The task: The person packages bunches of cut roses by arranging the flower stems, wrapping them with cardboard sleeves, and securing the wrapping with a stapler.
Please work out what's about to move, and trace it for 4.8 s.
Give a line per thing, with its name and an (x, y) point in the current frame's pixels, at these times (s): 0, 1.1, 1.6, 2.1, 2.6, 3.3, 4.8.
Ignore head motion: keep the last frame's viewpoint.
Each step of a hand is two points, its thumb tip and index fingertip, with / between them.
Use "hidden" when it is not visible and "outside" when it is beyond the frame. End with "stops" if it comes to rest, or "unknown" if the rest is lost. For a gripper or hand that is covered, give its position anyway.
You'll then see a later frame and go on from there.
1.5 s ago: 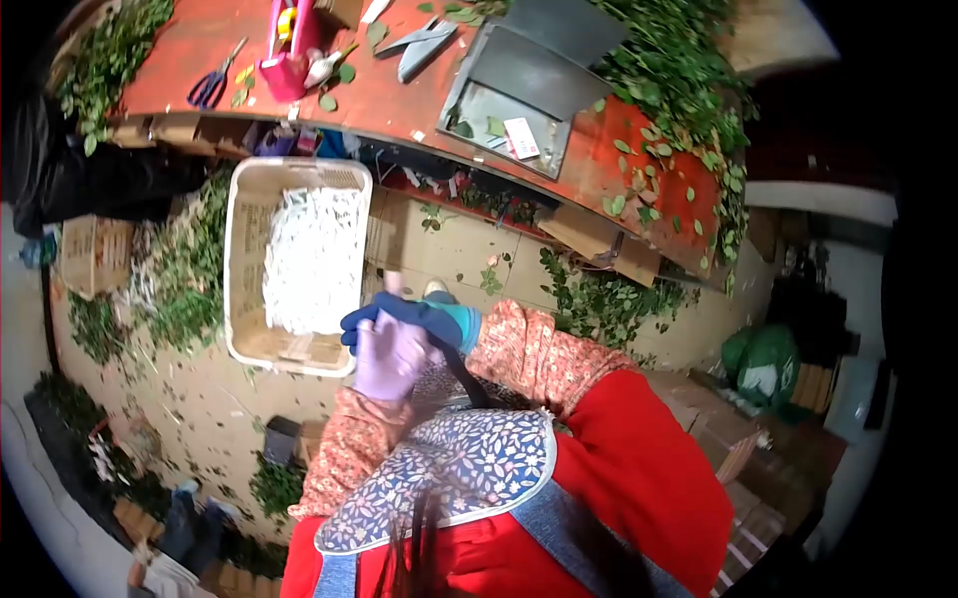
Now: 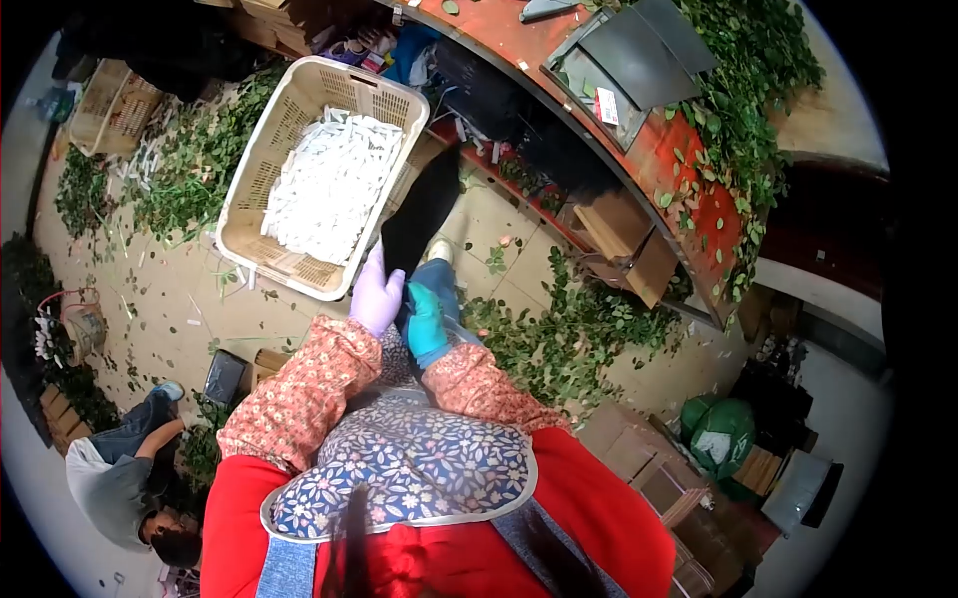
black corrugated wrapping sheet: (419, 212) (720, 61) (666, 53) (647, 54) (615, 63) (628, 86) (661, 75)
small brown cardboard piece: hidden hidden hidden hidden outside (620, 26) (601, 61)
left hand: (401, 272)/(382, 239) (660, 106)/(646, 111) (680, 62)/(680, 99) (622, 1)/(624, 24) outside (614, 15)/(607, 17) (590, 44)/(591, 38)
right hand: (398, 294)/(396, 288) (714, 68)/(721, 49) (653, 89)/(654, 86) (638, 80)/(625, 58) (621, 83)/(612, 57) (620, 87)/(612, 63) (653, 28)/(649, 21)

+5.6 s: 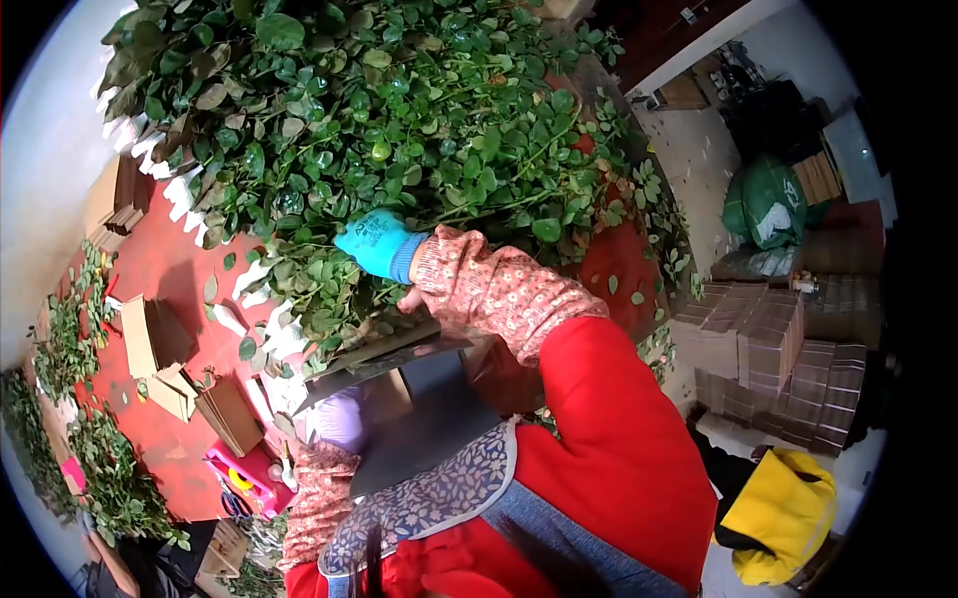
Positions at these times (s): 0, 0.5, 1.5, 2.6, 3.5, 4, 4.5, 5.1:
small brown cardboard piece: (386, 395) (379, 394) (357, 410) stops
bunch of leafy roses: hidden hidden (308, 184) (305, 176) (238, 124) (277, 217) hidden (230, 101)
left hand: (365, 400)/(361, 379) (368, 399)/(361, 378) (228, 239)/(194, 235) (223, 246)/(226, 241) (145, 232)/(151, 211) (212, 319)/(206, 288) (229, 328)/(220, 304) (213, 354)/(201, 332)
right hand: (358, 252)/(345, 242) (343, 242)/(354, 228) (317, 187)/(289, 146) (311, 156)/(296, 148) (309, 85)/(271, 81) (336, 150)/(290, 138) outside (287, 68)/(289, 41)

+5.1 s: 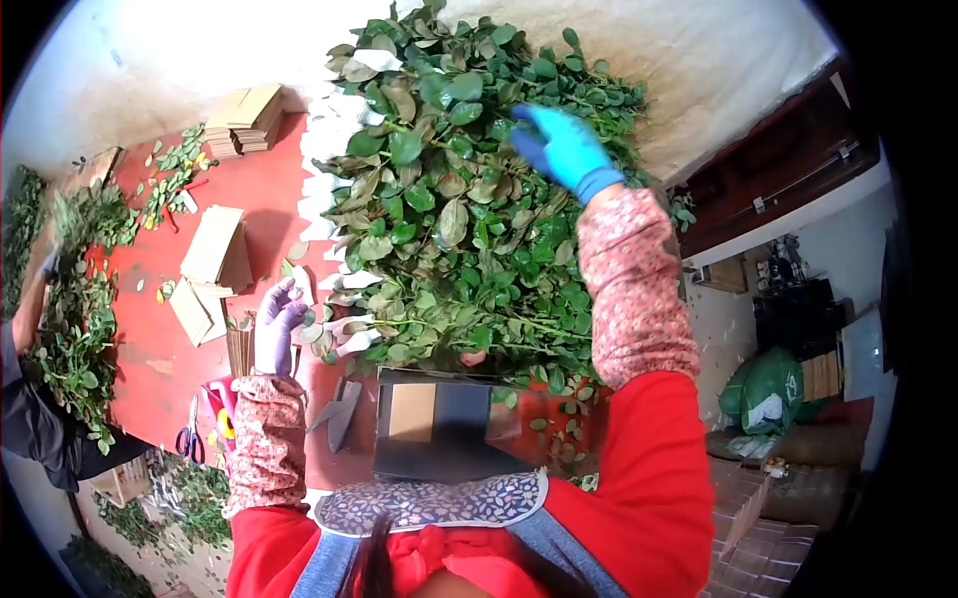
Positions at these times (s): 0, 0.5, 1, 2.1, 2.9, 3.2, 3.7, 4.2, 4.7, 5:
bunch of leafy roses: hidden (440, 157) (566, 116) (585, 133) (539, 128) (467, 142) (786, 167) (766, 382) (449, 403) (442, 407)
left hand: (300, 303)/(296, 278) (361, 230)/(360, 200) (312, 259)/(306, 232) (298, 325)/(292, 300) (351, 356)/(362, 336) (304, 378)/(309, 358) (340, 413)/(353, 409) (382, 418)/(398, 410) (355, 383)/(376, 385) (391, 413)/(391, 395)
right hand: (515, 138)/(518, 117) (460, 171)/(466, 144) (547, 148)/(536, 129) (593, 173)/(605, 164) (576, 164)/(576, 151) (482, 164)/(492, 160) (715, 191)/(705, 167) (705, 432)/(702, 406) (497, 423)/(482, 393) (474, 427)/(462, 407)

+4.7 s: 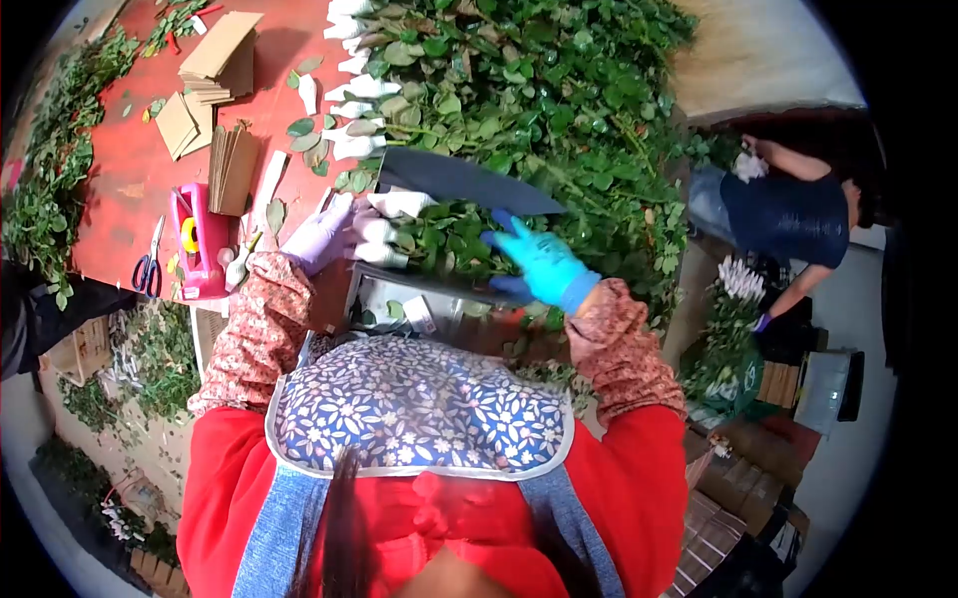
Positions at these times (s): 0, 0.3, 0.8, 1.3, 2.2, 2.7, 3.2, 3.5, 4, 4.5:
bunch of leafy roses: (457, 239) (450, 240) (437, 252) (436, 250) (438, 257) (443, 267) (471, 255) (492, 256) (483, 260) (468, 256)
single leafy rose stem: hidden hidden hidden hidden hidden hidden outside outside (785, 90) (467, 231)
left hand: (351, 198)/(372, 210) (385, 242)/(388, 221) (390, 253)/(399, 232) (397, 250)/(410, 224) (392, 255)/(415, 232) (391, 252)/(426, 221) (392, 243)/(420, 221) (403, 247)/(428, 219) (398, 257)/(422, 217) (396, 252)/(417, 235)
right hand: (508, 274)/(497, 235) (488, 267)/(476, 240) (452, 254)/(443, 228) (456, 251)/(449, 226) (444, 230)/(445, 211) (439, 239)/(437, 213) (501, 15)/(511, 8) outside (797, 210)/(799, 178) (523, 246)/(522, 232)

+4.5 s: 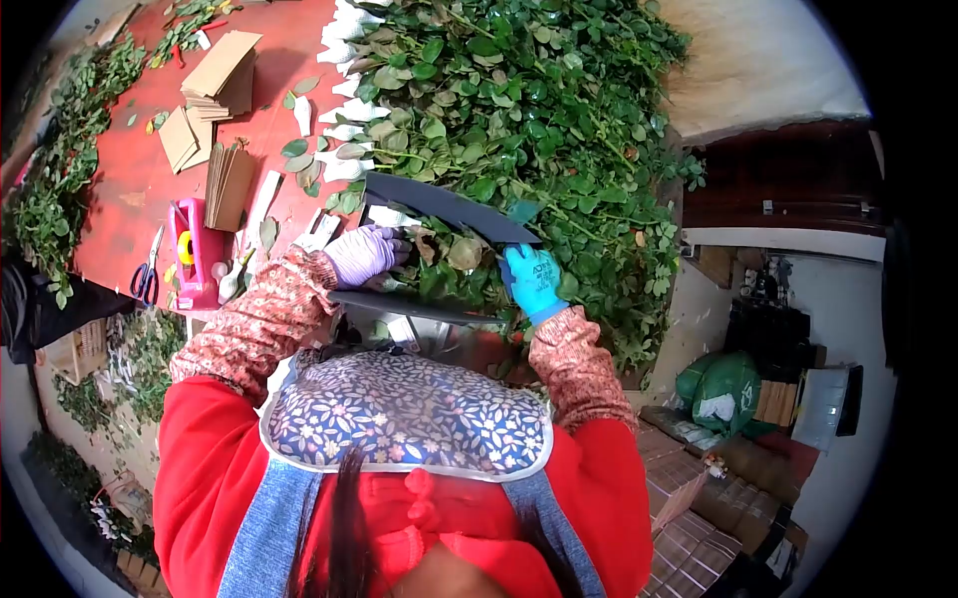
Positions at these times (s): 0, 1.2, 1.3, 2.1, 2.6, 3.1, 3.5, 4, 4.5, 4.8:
bunch of leafy roses: (457, 277) (451, 278) (450, 278) (432, 282) (448, 278) (431, 273) (430, 269) (427, 270) (428, 279) (429, 279)
left hand: (386, 271)/(408, 255) (374, 305)/(376, 319) (372, 312)/(375, 325) (384, 266)/(410, 221) (391, 271)/(412, 239) (383, 270)/(398, 244) (383, 267)/(398, 242) (383, 278)/(408, 242) (396, 248)/(397, 222) (403, 237)/(396, 235)
right hand: (512, 267)/(510, 253) (424, 332)/(430, 331) (424, 339)/(433, 338) (458, 289)/(452, 279) (480, 251)/(473, 236) (440, 263)/(441, 242) (439, 289)/(432, 265) (447, 251)/(449, 235) (436, 243)/(439, 247) (437, 247)/(443, 258)

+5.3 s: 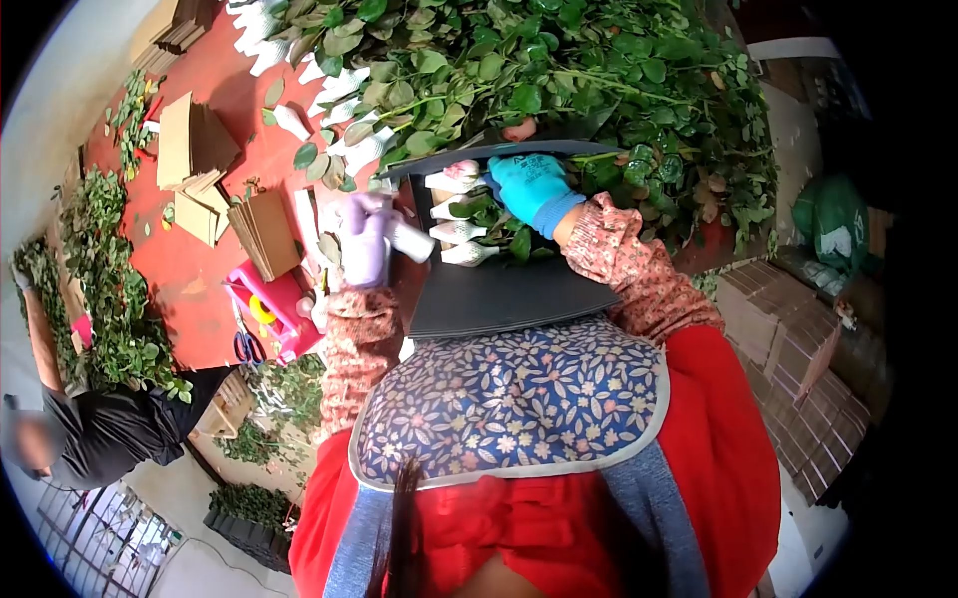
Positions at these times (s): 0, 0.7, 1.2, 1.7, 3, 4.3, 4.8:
bunch of leafy roses: (501, 221) (502, 225) (505, 220) (508, 222) (497, 212) (504, 181) (502, 186)
white foam net bud sleeves: (407, 239) (449, 226) (428, 244) (409, 229) hidden hidden hidden
left hand: (384, 202)/(385, 199) (435, 179)/(434, 179) (419, 214)/(408, 211) (384, 205)/(384, 209) (367, 399)/(357, 390) (437, 253)/(447, 220) (441, 259)/(450, 221)
right hand: (502, 177)/(499, 165) (501, 178)/(503, 167) (498, 191)/(499, 168) (503, 204)/(484, 194) (499, 237)/(481, 219) (504, 235)/(484, 218) (509, 241)/(483, 221)

